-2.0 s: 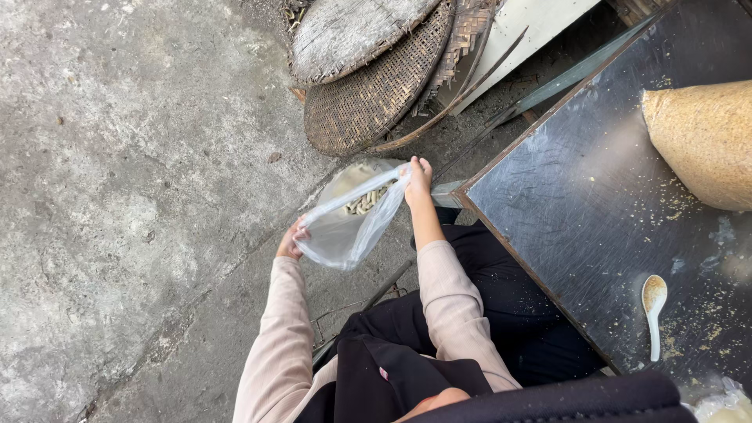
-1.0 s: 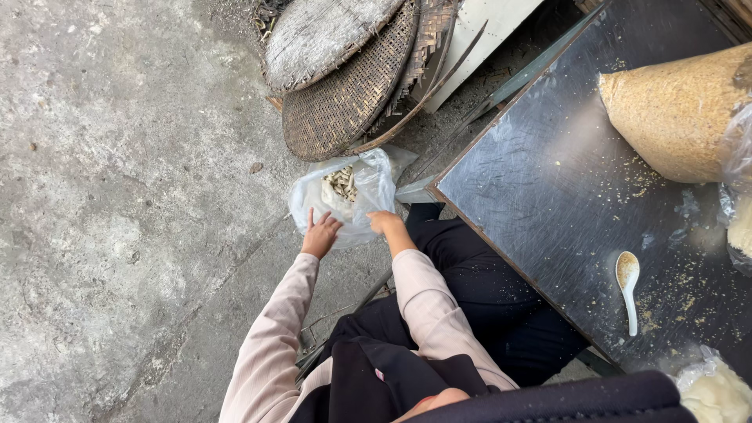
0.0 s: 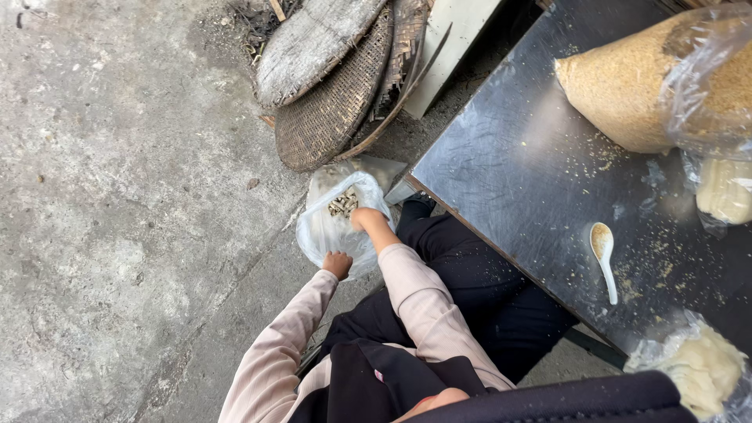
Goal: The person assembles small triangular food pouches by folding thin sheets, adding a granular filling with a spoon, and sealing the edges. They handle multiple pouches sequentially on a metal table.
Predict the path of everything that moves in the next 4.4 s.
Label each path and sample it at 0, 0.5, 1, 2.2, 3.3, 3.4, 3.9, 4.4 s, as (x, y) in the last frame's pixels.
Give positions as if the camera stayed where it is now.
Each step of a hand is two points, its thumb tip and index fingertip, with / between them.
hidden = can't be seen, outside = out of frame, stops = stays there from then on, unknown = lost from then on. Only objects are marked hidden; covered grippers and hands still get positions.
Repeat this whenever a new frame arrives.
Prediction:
translucent plastic bag of small rolled pouches: (343, 221) (534, 279) stops
white soup spoon: (604, 255) (604, 255) (604, 255) (751, 291) outside stops
clear plastic bag of wrapper sheets: (723, 188) (723, 188) (723, 188) (723, 188) (723, 188) outside outside outside
left hand: (351, 266)/(352, 258) (375, 223)/(378, 212) (459, 205)/(468, 197) (590, 254)/(605, 251) (710, 193)/(704, 188) (734, 169)/(725, 149) outside/(738, 151) outside
right hand: (361, 226)/(359, 224) (438, 270)/(429, 256) (717, 344)/(722, 333) (743, 329)/outside outside outside outside outside

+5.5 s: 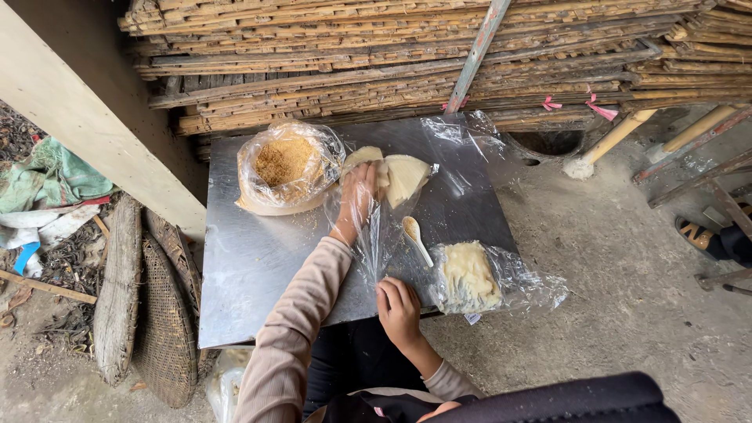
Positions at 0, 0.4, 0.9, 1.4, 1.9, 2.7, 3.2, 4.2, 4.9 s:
clear plastic bag of wrapper sheets: (385, 186) (386, 186) (379, 184) (383, 189) (378, 194) (394, 162) (391, 147) (397, 167) (397, 167)
thick stack of triangular wrapper sheets: (362, 162) (364, 170) (319, 255) (214, 287) (243, 293) (243, 293) (243, 293) (243, 301) (235, 328)
left hand: (379, 187)/(375, 160) (370, 185)/(367, 173) (297, 266)/(294, 253) (227, 301)/(214, 291) (358, 332)/(355, 303) (396, 158)/(391, 133) (378, 142)/(356, 124) (231, 309)/(201, 293) (225, 369)/(213, 350)
right hand: (379, 287)/(382, 282) (379, 285)/(381, 281) (377, 289)/(379, 285) (375, 298)/(377, 292) (382, 292)/(381, 287) (391, 305)/(387, 293) (392, 330)/(385, 319) (359, 333)/(352, 325) (328, 350)/(318, 345)

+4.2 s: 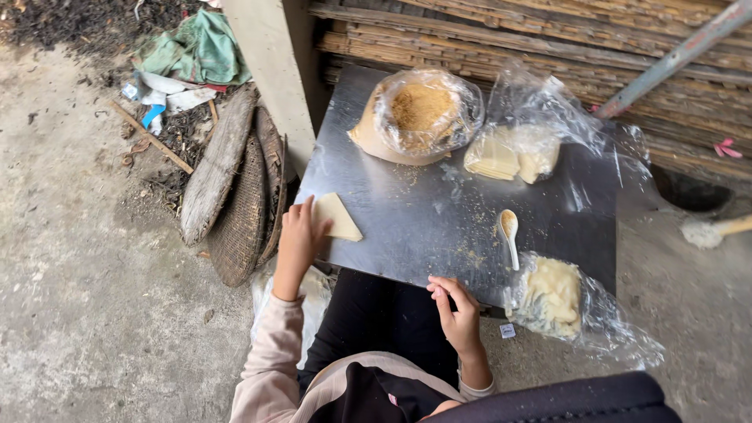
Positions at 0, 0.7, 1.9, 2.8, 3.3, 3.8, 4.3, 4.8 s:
thick stack of triangular wrapper sheets: (335, 219) (323, 239) (325, 241) (322, 248) (323, 250) (315, 250) stops
left hand: (329, 221)/(310, 195) (314, 267)/(311, 247) (317, 265)/(314, 258) (325, 285)/(321, 265) (314, 261)/(306, 258) (357, 333)/(357, 328) (374, 278)/(366, 261) (377, 287)/(377, 266)
right hand: (437, 289)/(433, 278) (404, 291)/(397, 283) (442, 265)/(445, 253) (437, 270)/(441, 259) (437, 276)/(439, 264) (429, 284)/(431, 273) (435, 282)/(436, 271) (435, 280)/(436, 269)

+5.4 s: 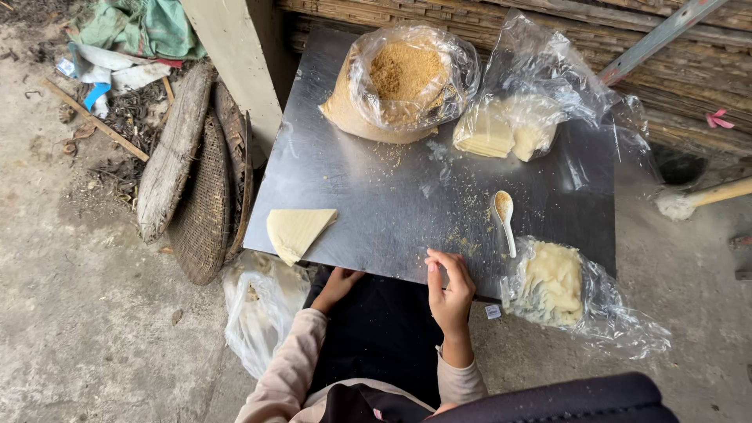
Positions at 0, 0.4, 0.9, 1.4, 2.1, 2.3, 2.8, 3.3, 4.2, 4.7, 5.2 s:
left hand: (366, 284)/(364, 266) (359, 246)/(352, 235) (258, 292)/(241, 276) (298, 256)/(290, 238) (319, 279)/(319, 280) (364, 266)/(363, 268) (380, 274)/(379, 278) (354, 288)/(353, 295) (275, 266)/(281, 275) (348, 310)/(357, 289) (372, 285)/(368, 256)
right hand: (432, 258)/(432, 247) (435, 259)/(434, 249) (427, 271)/(424, 261) (435, 294)/(430, 283) (411, 290)/(410, 286) (394, 281)/(392, 278) (419, 284)/(418, 283) (461, 313)/(462, 315) (467, 305)/(469, 301) (463, 289)/(466, 286) (484, 316)/(486, 314)

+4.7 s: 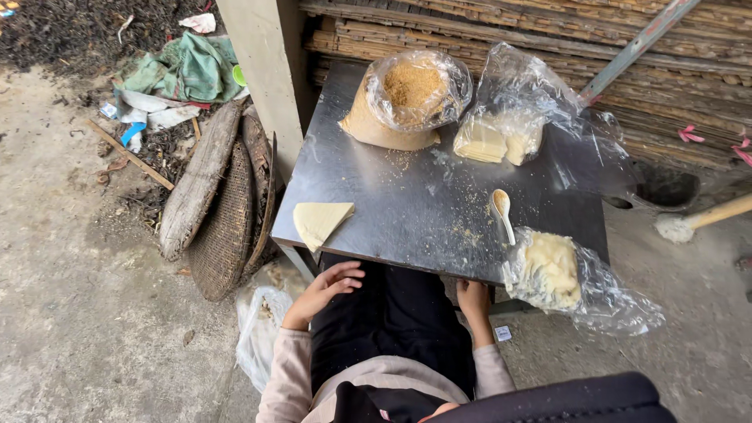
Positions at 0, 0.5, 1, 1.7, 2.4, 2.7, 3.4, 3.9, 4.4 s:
translucent plastic bag of small rolled pouches: (263, 335) (263, 335) (263, 335) (263, 335) (263, 335) (261, 289) (243, 264) (247, 256) (280, 164)
thick stack of triangular wrapper sheets: (320, 221) (320, 221) (320, 221) (320, 221) (320, 221) (320, 221) (320, 221) (320, 221) (302, 188)
metal table: (449, 174) (449, 174) (443, 162) (435, 167) (439, 175) stops
left hand: (348, 280)/(357, 264) (370, 257)/(367, 235) (366, 256)/(361, 241) (362, 260)/(355, 244) (282, 268)/(283, 279) (262, 281)/(243, 281) (269, 256)/(266, 247) (277, 258)/(275, 255) (300, 235)/(296, 216)
right hand: (458, 276)/(461, 274) (475, 287)/(476, 283) (473, 284)/(468, 280) (473, 283)/(463, 284) (417, 295)/(412, 286) (412, 280)/(410, 275) (413, 231)/(417, 223) (407, 230)/(407, 222) (416, 233)/(414, 223)

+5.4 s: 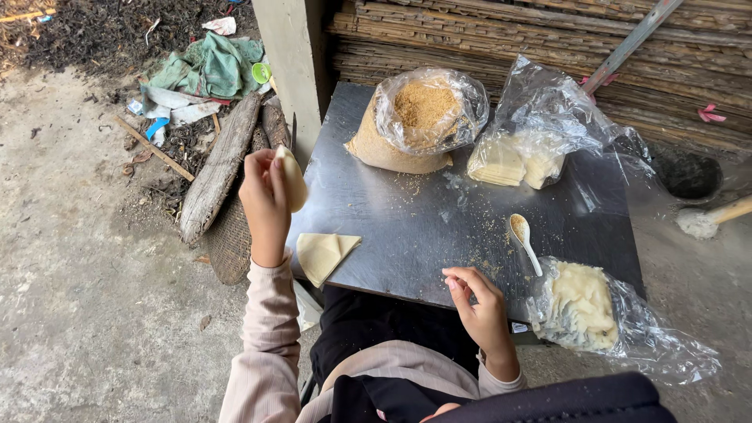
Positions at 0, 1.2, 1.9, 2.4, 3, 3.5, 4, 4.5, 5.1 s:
thin stack of triangular wrapper sheets: (291, 180) (377, 248) (377, 249) (382, 255) (383, 255) (384, 255) (378, 252) (381, 250) (385, 251)
single thin triangular wrapper sheet: hidden hidden hidden (463, 210) (441, 220) (449, 220) stops
single thin triangular wrapper sheet: hidden hidden hidden hidden hidden hidden hidden (395, 259) (434, 269)
left hand: (273, 159)/(273, 155) (366, 278)/(367, 264) (367, 276)/(365, 261) (371, 281)/(369, 260) (370, 275)/(369, 268) (371, 277)/(369, 269) (368, 260)/(369, 246) (389, 266)/(390, 259) (382, 278)/(385, 266)
right hand: (450, 280)/(446, 269) (384, 271)/(384, 263) (384, 263)/(387, 257) (474, 214)/(473, 211) (445, 235)/(444, 232) (419, 255)/(416, 236) (388, 275)/(384, 268) (400, 256)/(406, 234) (447, 256)/(449, 253)

